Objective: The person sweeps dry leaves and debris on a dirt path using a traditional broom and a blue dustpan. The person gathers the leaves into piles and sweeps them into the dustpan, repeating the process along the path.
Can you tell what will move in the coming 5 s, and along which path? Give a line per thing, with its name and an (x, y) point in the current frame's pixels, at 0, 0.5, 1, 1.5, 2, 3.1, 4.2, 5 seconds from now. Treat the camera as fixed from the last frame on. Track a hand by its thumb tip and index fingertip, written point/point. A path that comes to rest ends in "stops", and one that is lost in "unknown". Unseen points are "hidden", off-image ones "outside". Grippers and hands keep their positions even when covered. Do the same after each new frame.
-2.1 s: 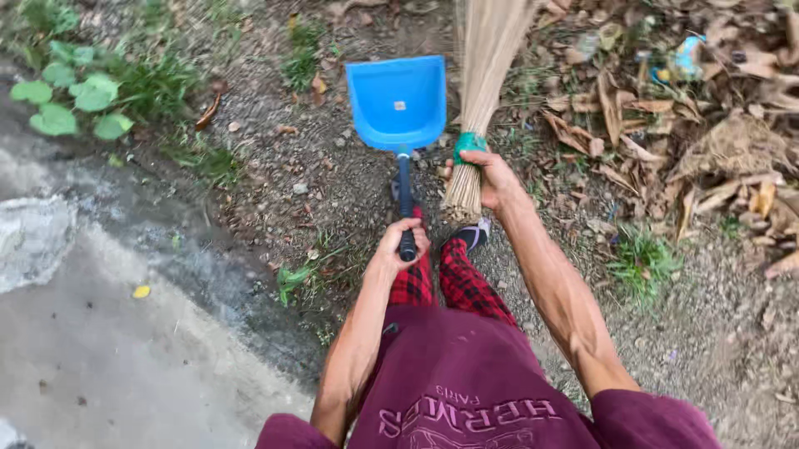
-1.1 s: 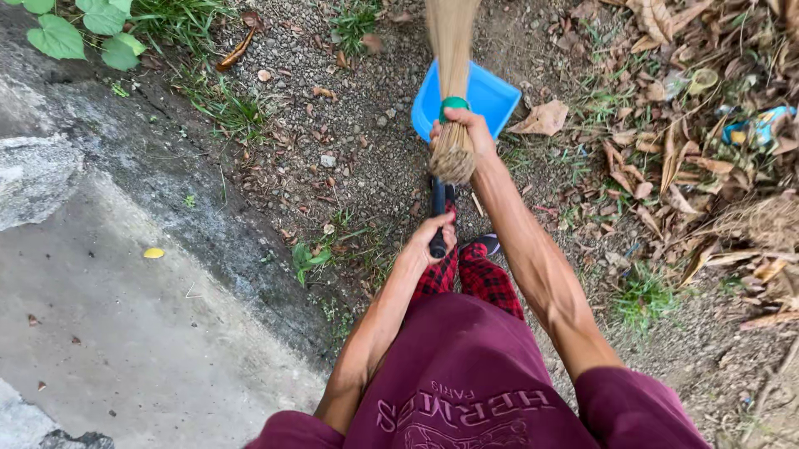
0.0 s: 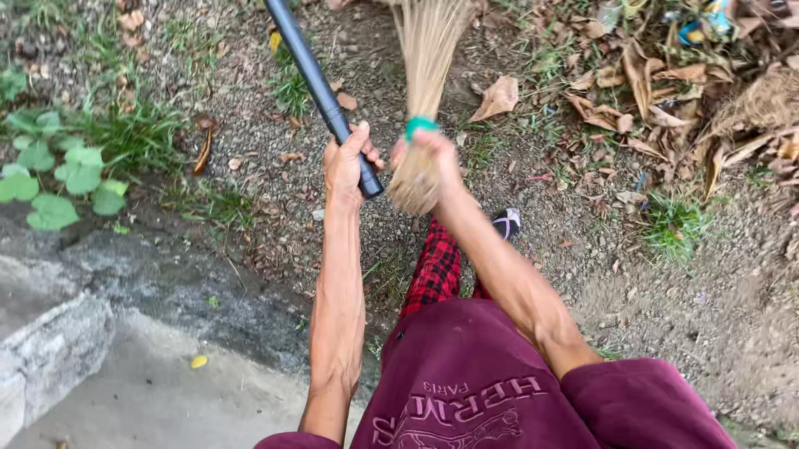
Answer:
stick broom with green band: (426, 90) (489, 88) (498, 86) (600, 163) (559, 180) (578, 146) (700, 175) (674, 232)
blue long-handled dustpan: (282, 15) outside outside outside (596, 13) (539, 56) (629, 73) (617, 104)
left hand: (361, 123)/(354, 131) (394, 126)/(387, 132) (435, 149)/(428, 157) (485, 180)/(473, 174) (539, 194)/(526, 190) (522, 209)/(512, 203) (562, 220)/(552, 220) (567, 221)/(557, 222)
right hand: (420, 132)/(407, 135) (455, 130)/(446, 135) (475, 120)/(462, 126) (592, 203)/(577, 200) (556, 213)/(542, 210) (574, 192)/(566, 177) (675, 209)/(681, 185) (656, 277)/(648, 261)

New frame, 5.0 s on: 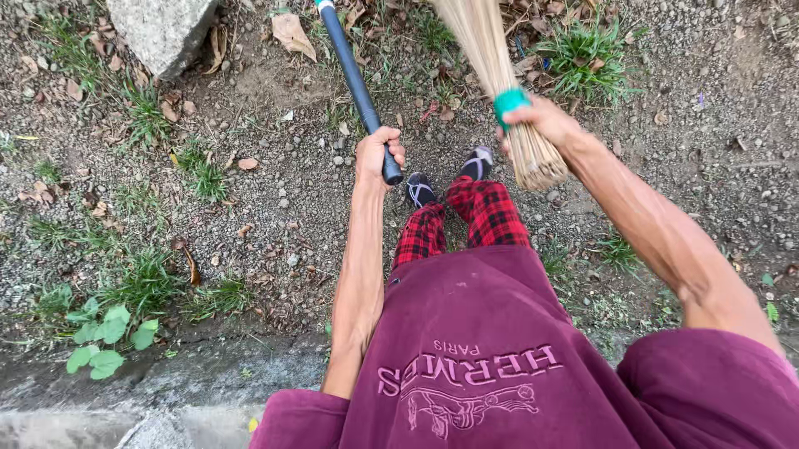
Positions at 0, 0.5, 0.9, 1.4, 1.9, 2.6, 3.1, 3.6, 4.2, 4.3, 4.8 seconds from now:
stick broom with green band: (496, 69) (551, 26) (556, 116) (620, 53) (643, 38) (690, 39) outside outside outside outside outside
blue long-handled dustpan: (328, 15) (379, 9) (385, 40) (413, 86) (484, 94) (580, 54) (606, 58) (631, 38) outside outside outside
left hand: (395, 129)/(390, 136) (444, 131)/(438, 139) (488, 140)/(484, 146) (518, 164)/(514, 175) (567, 175)/(561, 179) (654, 138)/(647, 143) (693, 142)/(686, 149) (728, 122)/(721, 128) outside outside outside
right hand: (511, 119)/(507, 109) (557, 70)/(552, 62) (596, 118)/(582, 128) (667, 99)/(640, 94) (645, 77)/(643, 54) (705, 88)/(698, 59) (714, 36)/(699, 17) (766, 15)/outside outside outside outside

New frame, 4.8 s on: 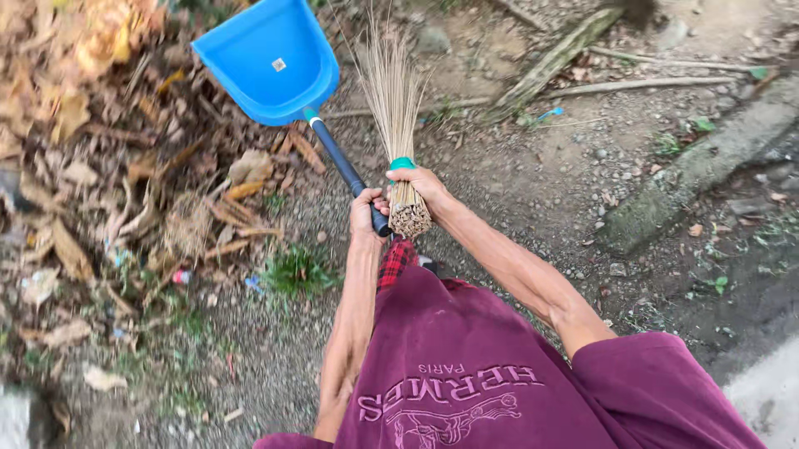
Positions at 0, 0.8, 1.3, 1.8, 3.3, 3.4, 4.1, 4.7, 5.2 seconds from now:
stick broom with green band: (398, 135) (607, 93) (759, 69) outside outside outside outside (779, 54) (774, 71)
blue long-handled dustpan: (287, 90) (562, 15) (644, 16) (686, 55) (670, 95) (669, 94) (661, 94) (629, 110) (597, 131)
left hand: (378, 186)/(374, 194) (559, 136)/(558, 140) (624, 123)/(617, 125) (674, 134)/(671, 136) (679, 135)/(670, 138) (683, 131)/(673, 135) (675, 125)/(668, 129) (640, 144)/(634, 149) (607, 150)/(604, 154)
right hand: (391, 173)/(392, 182) (585, 124)/(573, 136) (739, 85)/(718, 98) (798, 72)/(777, 86) outside outside outside/(797, 103) (777, 73)/(764, 90) outside/(791, 100)

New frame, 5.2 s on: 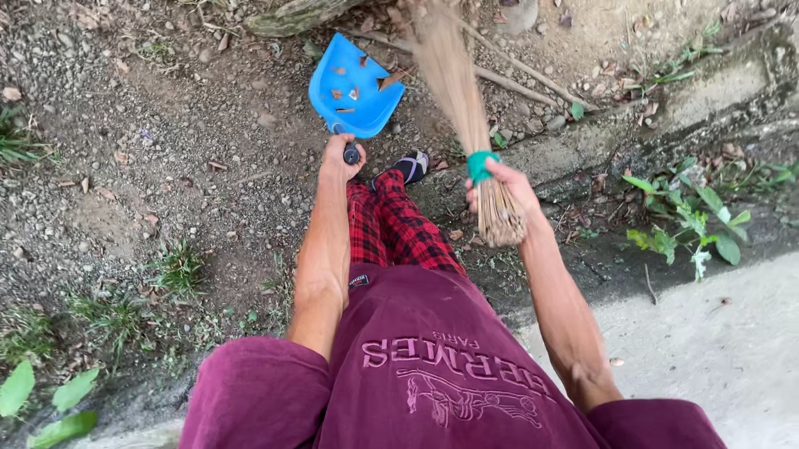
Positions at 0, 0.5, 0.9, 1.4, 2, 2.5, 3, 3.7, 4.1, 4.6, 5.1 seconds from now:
stick broom with green band: (469, 125) (415, 125) (466, 72) (435, 117) (411, 143) (404, 107) (455, 83) (416, 91) (428, 130) (394, 118) (355, 116)
blue long-handled dustpan: (351, 102) (334, 95) (333, 96) (328, 97) (324, 98) (327, 99) (323, 98) (325, 98) (323, 96) (322, 96) (307, 104)
left hand: (352, 130)/(350, 132) (343, 124)/(342, 126) (340, 127)/(338, 130) (341, 126)/(341, 128) (339, 126)/(342, 128) (340, 128)/(341, 131) (335, 130)/(336, 133) (340, 130)/(342, 132) (337, 131)/(339, 132) (339, 134)/(338, 135) (326, 127)/(326, 129)
right hand: (488, 157)/(474, 165) (418, 161)/(420, 168) (450, 103)/(455, 113) (446, 160)/(445, 164) (429, 194)/(431, 179) (411, 148)/(418, 144) (440, 114)/(443, 124) (412, 124)/(417, 132) (453, 167)/(446, 174) (431, 144)/(413, 154) (366, 142)/(372, 151)

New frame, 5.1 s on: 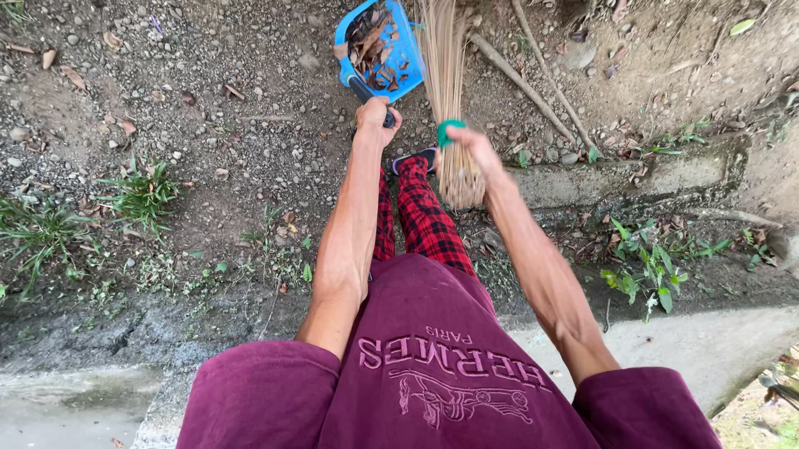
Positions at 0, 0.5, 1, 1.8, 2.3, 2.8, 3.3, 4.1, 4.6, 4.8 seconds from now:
stick broom with green band: (447, 100) (484, 92) (508, 103) (456, 100) outside outside outside outside outside outside
blue long-handled dustpan: (375, 65) (375, 65) (373, 62) (374, 62) (320, 29) outside outside outside outside outside
left hand: (386, 96)/(384, 97) (380, 97)/(379, 99) (380, 97)/(379, 99) (382, 94)/(380, 96) (304, 93)/(308, 98) outside outside outside outside (72, 20)/(89, 26)
right hand: (453, 130)/(446, 139) (481, 113)/(472, 123) (505, 132)/(498, 139) (472, 127)/(461, 142) (552, 24)/(530, 38) (352, 14)/(355, 31) outside outside outside outside

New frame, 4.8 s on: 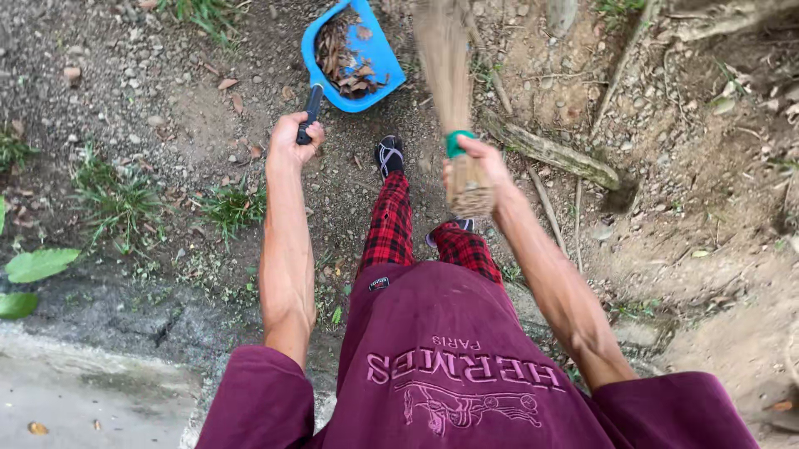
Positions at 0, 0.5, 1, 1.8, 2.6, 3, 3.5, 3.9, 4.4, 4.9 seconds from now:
stick broom with green band: (453, 110) (441, 83) (421, 92) (382, 104) (426, 112) (367, 99) outside outside outside outside
blue long-handled dustpan: (342, 70) (313, 68) (311, 69) (309, 71) (312, 75) (300, 68) outside outside outside outside
left hand: (307, 108)/(314, 114) (293, 84)/(292, 83) (296, 87)/(296, 85) (301, 90)/(301, 90) (300, 98)/(302, 100) (293, 101)/(293, 105) outside/(282, 3) outside outside outside
right hand: (459, 137)/(448, 141) (445, 114)/(438, 131) (433, 120)/(424, 134) (408, 124)/(397, 140) (445, 138)/(434, 153) (389, 125)/(380, 139) outside outside outside outside

